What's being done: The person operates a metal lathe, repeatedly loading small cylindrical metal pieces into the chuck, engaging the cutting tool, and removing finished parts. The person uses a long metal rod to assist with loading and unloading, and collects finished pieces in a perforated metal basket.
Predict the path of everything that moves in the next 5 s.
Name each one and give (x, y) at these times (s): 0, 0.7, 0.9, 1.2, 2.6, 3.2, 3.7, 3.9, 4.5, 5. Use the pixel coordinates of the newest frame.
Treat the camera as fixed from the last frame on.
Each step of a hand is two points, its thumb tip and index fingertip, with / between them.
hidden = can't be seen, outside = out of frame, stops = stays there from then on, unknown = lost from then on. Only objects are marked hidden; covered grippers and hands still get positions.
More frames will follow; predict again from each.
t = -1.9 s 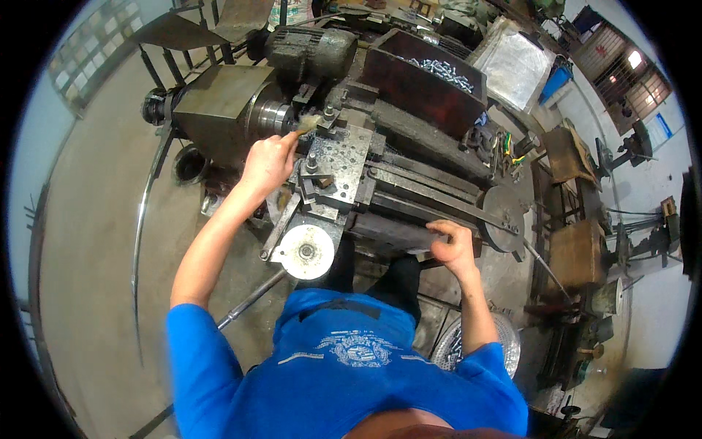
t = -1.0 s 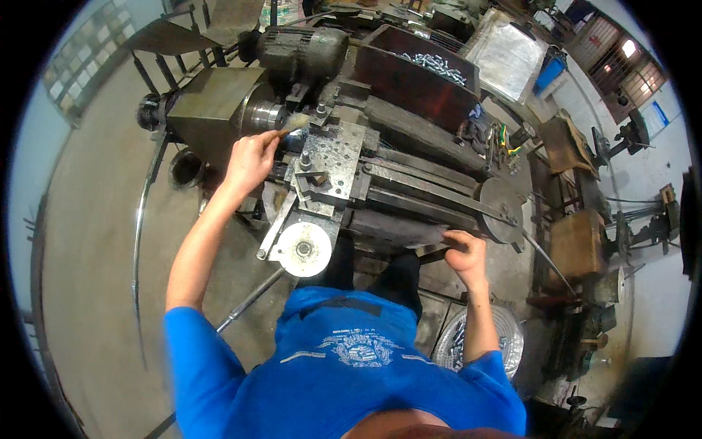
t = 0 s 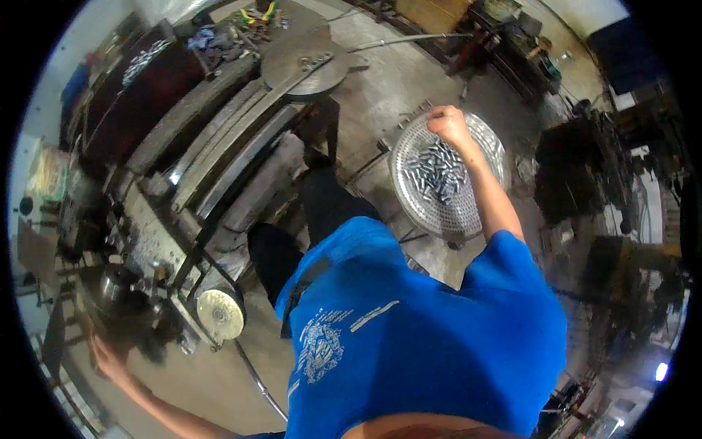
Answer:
small metal cylinder: hidden (408, 160) (380, 152) (204, 220) (128, 257) (129, 241) (127, 255) (127, 255) (127, 255) hidden
long curved metal lever: (168, 416) (168, 416) (168, 416) (168, 416) (184, 420) (172, 426) (166, 424) stops
steel lever with dark disc: (367, 46) (367, 46) (367, 46) (367, 46) (367, 46) (367, 46) (367, 46) (367, 46) (385, 50) (379, 78)
left hand: (95, 337)/(91, 332) (121, 370)/(110, 363) (135, 333)/(130, 318) (175, 249)/(190, 238) (223, 427)/(216, 426) outside (196, 339)/(193, 343) (189, 348)/(184, 347) (235, 384)/(223, 375) (277, 365)/(270, 361)
right hand: (432, 125)/(430, 117) (413, 167)/(417, 162) (380, 151)/(375, 146) (233, 243)/(207, 235) (131, 263)/(127, 261) (134, 249)/(131, 248) (218, 165)/(188, 159) (329, 106)/(307, 95) (424, 52)/(421, 38) (434, 109)/(438, 100)

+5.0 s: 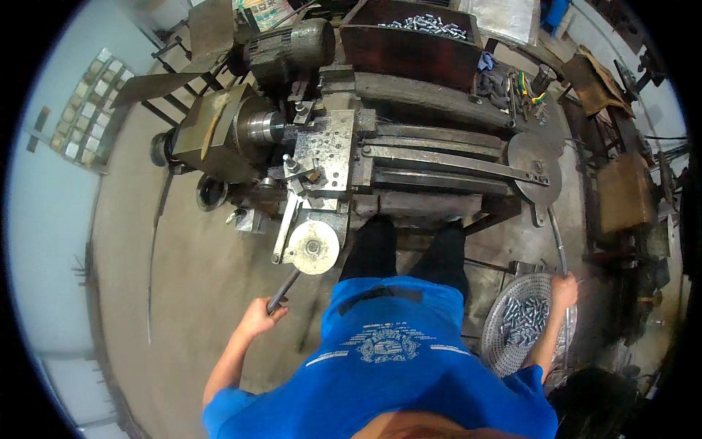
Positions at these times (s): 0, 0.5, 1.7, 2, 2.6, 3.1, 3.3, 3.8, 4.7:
left hand: (287, 311)/(283, 303) (286, 311)/(284, 304) (301, 292)/(305, 293) stops
right hand: (560, 277)/(567, 274) (546, 287)/(552, 286) (533, 362)/(539, 368) (533, 361)/(540, 366) (529, 363)/(535, 370) (526, 364)/(533, 371) (525, 364)/(532, 371) (521, 367)/(529, 371) (513, 367)/(521, 373)

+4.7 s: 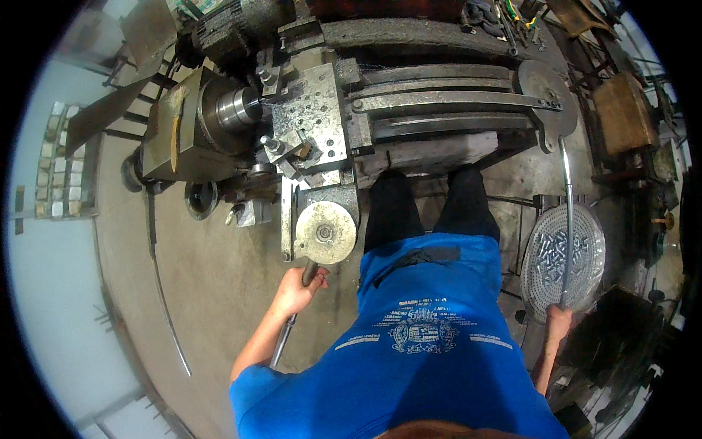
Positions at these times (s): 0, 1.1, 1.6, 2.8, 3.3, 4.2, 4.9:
long curved metal lever: (156, 274) (156, 274) (156, 274) (156, 274) (156, 274) (156, 274) (171, 277)
steel lever with dark disc: (565, 154) (565, 153) (560, 153) (566, 160) (580, 119) stops
left hand: (322, 277)/(325, 274) (323, 276)/(326, 274) (318, 276)/(321, 274) (308, 285)/(309, 284) (322, 283)/(318, 283) (244, 214)/(236, 211) (180, 302)/(184, 307)
right hand: (552, 308)/(560, 312) (551, 310)/(556, 315) (546, 311)/(547, 313) (578, 207)/(591, 194) (603, 131)/(611, 123) (553, 151)/(549, 134) (258, 111)/(260, 104)

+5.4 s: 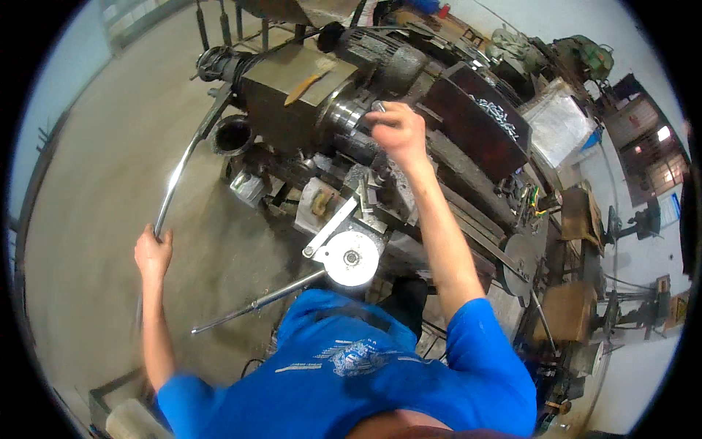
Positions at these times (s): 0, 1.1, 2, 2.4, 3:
wooden-handled brush: (307, 83) (307, 84) (365, 134) (326, 72) hidden
long curved metal lever: (172, 187) (222, 176) (222, 176) (222, 176) hidden
left hand: (169, 233)/(157, 232) (299, 103)/(293, 87) (355, 140)/(357, 134) (314, 81)/(318, 71) (264, 74)/(258, 58)
right hand: (380, 131)/(372, 113) (427, 221)/(432, 188) (434, 297)/(437, 278) (457, 314)/(464, 299) (464, 378)/(467, 376)

